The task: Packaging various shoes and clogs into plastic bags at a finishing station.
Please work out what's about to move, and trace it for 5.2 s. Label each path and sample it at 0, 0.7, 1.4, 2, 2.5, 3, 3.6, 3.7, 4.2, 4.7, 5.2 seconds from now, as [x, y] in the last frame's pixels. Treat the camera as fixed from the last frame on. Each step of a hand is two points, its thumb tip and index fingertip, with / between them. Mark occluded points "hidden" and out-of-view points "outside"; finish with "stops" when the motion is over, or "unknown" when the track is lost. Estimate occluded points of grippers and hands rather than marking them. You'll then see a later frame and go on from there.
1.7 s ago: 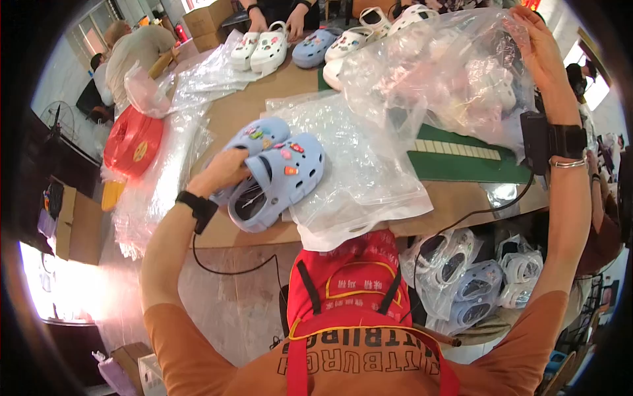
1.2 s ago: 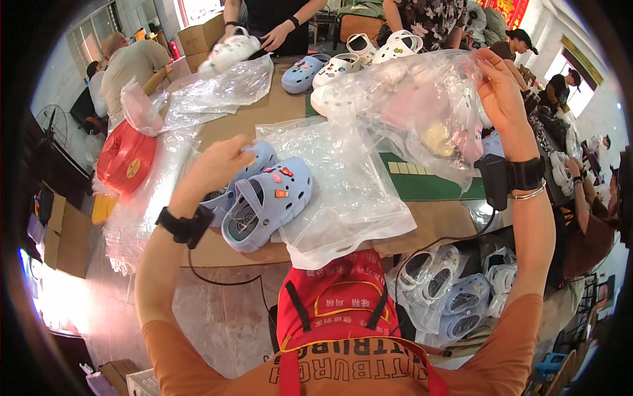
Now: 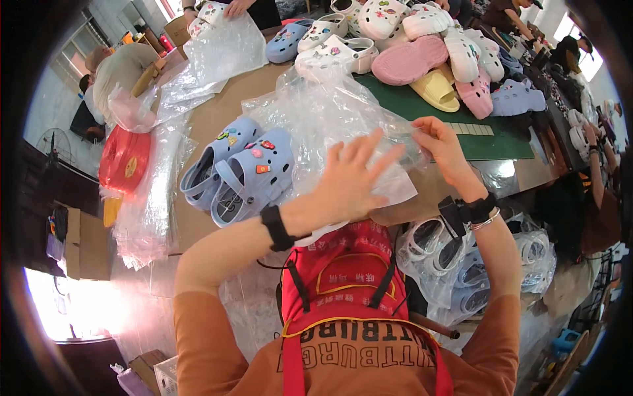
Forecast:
pair of light blue clogs with charms: [240, 172] [240, 172] [240, 172] [240, 172] [240, 172] [237, 176] [178, 171] [229, 196] [310, 198] [315, 175] [299, 133]
clear plastic bag: [331, 119] [340, 109] [333, 125] [344, 140] [350, 117] [333, 118] [327, 121] [364, 101] [327, 104] [367, 113] [295, 125]
left hand: [368, 168]/[385, 136] [312, 92]/[344, 59] [275, 96]/[283, 83] [275, 162]/[303, 152] [207, 177]/[196, 140] [234, 185]/[215, 178] [159, 186]/[160, 169] [191, 191]/[192, 169] [264, 197]/[270, 170] [306, 179]/[292, 167] [289, 169]/[279, 158]
right hand: [416, 134]/[413, 127] [404, 81]/[408, 72] [406, 139]/[387, 131] [425, 165]/[398, 146] [420, 113]/[415, 71] [379, 113]/[382, 58] [382, 117]/[374, 67] [374, 125]/[358, 73] [406, 173]/[370, 98] [347, 180]/[288, 143] [313, 237]/[264, 225]

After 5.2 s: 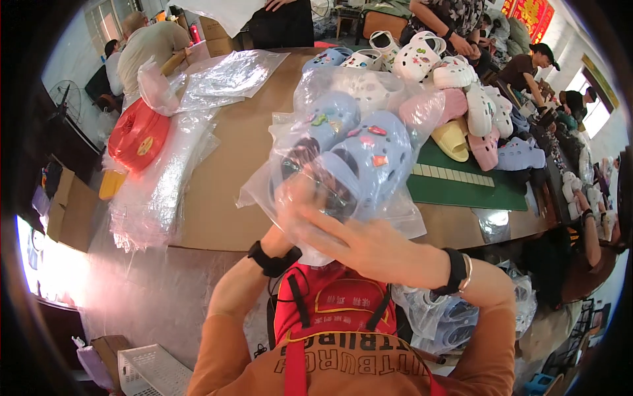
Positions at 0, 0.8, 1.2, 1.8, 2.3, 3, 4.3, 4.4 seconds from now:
pair of light blue clogs with charms: [348, 156] [339, 158] [332, 161] [331, 164] [371, 147] [410, 145] [538, 307] [537, 302]
clear plastic bag: [346, 148] [342, 175] [326, 189] [331, 177] [365, 154] [411, 142] [536, 310] [535, 304]
left hand: [328, 187]/[320, 174] [334, 160]/[316, 147] [319, 252]/[327, 236] [285, 207]/[298, 188] [301, 152]/[308, 143] [411, 160]/[430, 141] [350, 239]/[360, 212] [351, 239]/[361, 212]
right hand: [344, 250]/[305, 232] [368, 257]/[347, 246] [388, 220]/[391, 200] [350, 221]/[345, 214] [387, 185]/[396, 167] [379, 136]/[385, 128] [536, 301]/[541, 303] [536, 302]/[542, 304]

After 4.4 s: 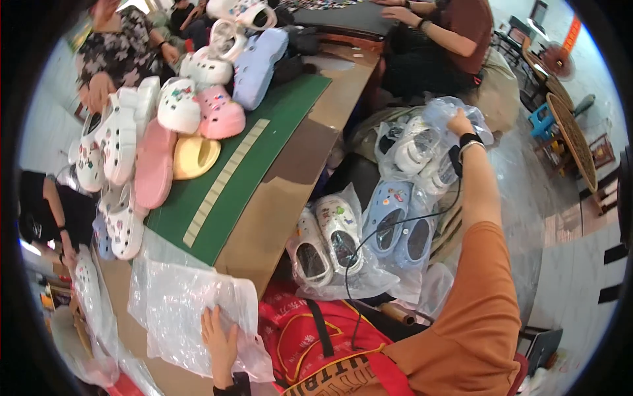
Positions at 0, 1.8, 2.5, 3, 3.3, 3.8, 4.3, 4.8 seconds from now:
pair of white clogs with colorful charms: [113, 144] [120, 153] [104, 157] [133, 311] [160, 339] [163, 328] [164, 330] [170, 330]
frosted white plastic bag with handle slot: [203, 319] [195, 280] [191, 282] [193, 277] [195, 270] [200, 268] [200, 263] [202, 257]
left hand: [236, 328]/[216, 307] [107, 173]/[101, 153] [87, 171]/[86, 162] [109, 315]/[106, 315] [145, 349]/[139, 342] [133, 336]/[121, 321] [138, 329]/[136, 323] [151, 344]/[149, 336]
right hand: [456, 118]/[465, 110] [264, 258]/[246, 261] [261, 259]/[244, 261] [253, 246]/[239, 238] [257, 228]/[247, 209] [258, 229]/[247, 213] [255, 227]/[247, 215] [260, 221]/[254, 214]

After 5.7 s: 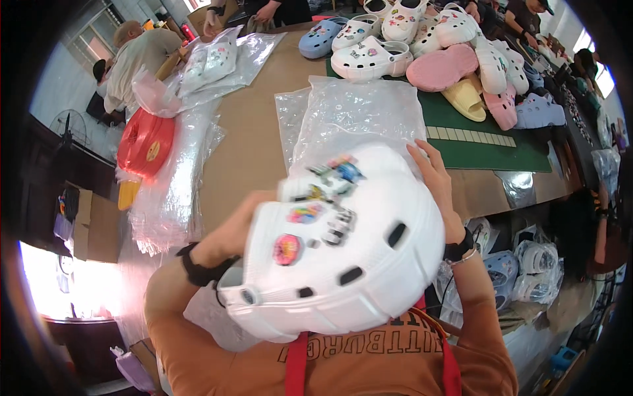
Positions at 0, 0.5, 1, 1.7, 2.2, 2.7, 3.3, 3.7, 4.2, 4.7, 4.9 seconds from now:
pair of white clogs with colorful charms: [331, 238] [351, 214] [344, 187] [343, 181] [352, 179] [390, 126] [373, 78] [382, 124] [385, 148] [446, 148] [521, 195]
frosted white plastic bag with handle slot: [361, 129] [376, 130] [393, 116] [375, 130] [367, 120] [375, 154] [372, 56] [384, 145] [397, 177] [485, 185] [537, 227]
left hand: [290, 241]/[305, 215] [332, 191]/[330, 183] [331, 165]/[320, 162] [279, 158]/[274, 127] [298, 163]/[296, 142] [291, 124]/[301, 103] outside [256, 164]/[264, 167] [291, 179]/[296, 175] [373, 121]/[384, 111] [473, 270]/[467, 274]
right hand: [411, 174]/[411, 148] [414, 208]/[420, 167] [381, 234]/[375, 201] [394, 221]/[407, 200] [411, 196]/[418, 182] [463, 127]/[459, 126] outside [433, 189]/[435, 185] [403, 180]/[373, 180] [411, 213]/[386, 198] [453, 217]/[430, 204]

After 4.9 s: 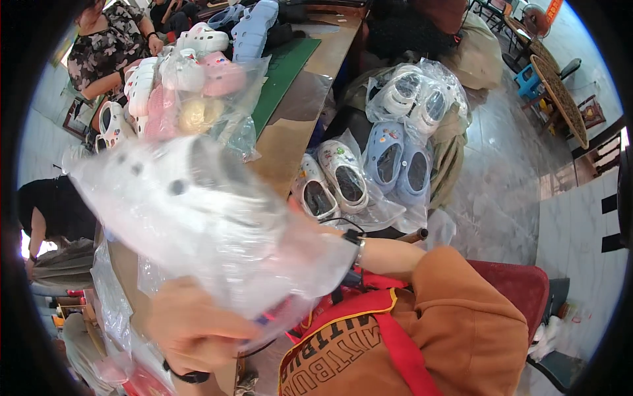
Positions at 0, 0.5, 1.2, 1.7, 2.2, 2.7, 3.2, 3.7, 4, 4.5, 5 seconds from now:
pair of white clogs with colorful charms: [198, 208] [379, 137] [389, 146] [378, 142] stops
frosted white plastic bag with handle slot: [213, 228] [379, 152] [381, 153] [374, 146] stops
clear plastic bag: [213, 109] [213, 109] [213, 109] [213, 109] [204, 147] [208, 255] [197, 263] [187, 249] stops
pair of white clogs with small charms: [125, 191] [125, 191] [125, 191] [125, 191] [125, 191] [125, 191] [125, 191] [125, 191] [131, 185] [111, 207] [137, 293]
left hand: [232, 325]/[235, 331] [332, 169]/[343, 160] [279, 215]/[284, 202] [233, 209]/[235, 193] [197, 201]/[165, 201] [155, 287]/[132, 256] [135, 225]/[125, 214] [131, 180]/[117, 169] [124, 183]/[123, 176] [103, 206]/[103, 203] [124, 301]/[123, 301]
right hand: [256, 231]/[236, 247] [393, 166]/[368, 157] [393, 177]/[396, 185] [239, 168]/[239, 158] [216, 206]/[211, 201] [258, 186]/[218, 194] [261, 236]/[237, 230] [270, 243]/[249, 235] [269, 244]/[249, 236] [266, 243]/[245, 235] [253, 230]/[237, 229]

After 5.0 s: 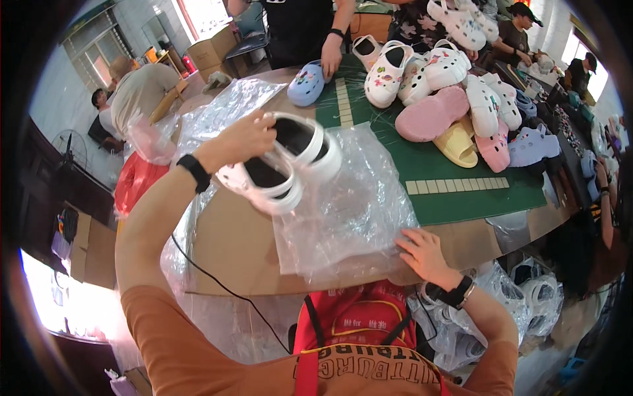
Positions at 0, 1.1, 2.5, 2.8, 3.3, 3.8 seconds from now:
clear plastic bag: [346, 203] [334, 214] [320, 217] [336, 203] [359, 192] [315, 212]
pair of white clogs with small charms: [282, 163] [242, 227] [322, 340] [315, 299] [326, 268] [313, 238]
left hand: [260, 147]/[260, 147] [230, 221]/[224, 221] [283, 320]/[302, 298] [289, 292]/[300, 277] [308, 272]/[312, 260] [297, 251]/[293, 242]
right hand: [405, 257]/[399, 242] [410, 240]/[402, 236] [395, 231]/[379, 232] [398, 250]/[372, 234] [340, 285]/[301, 266] [331, 327]/[286, 317]

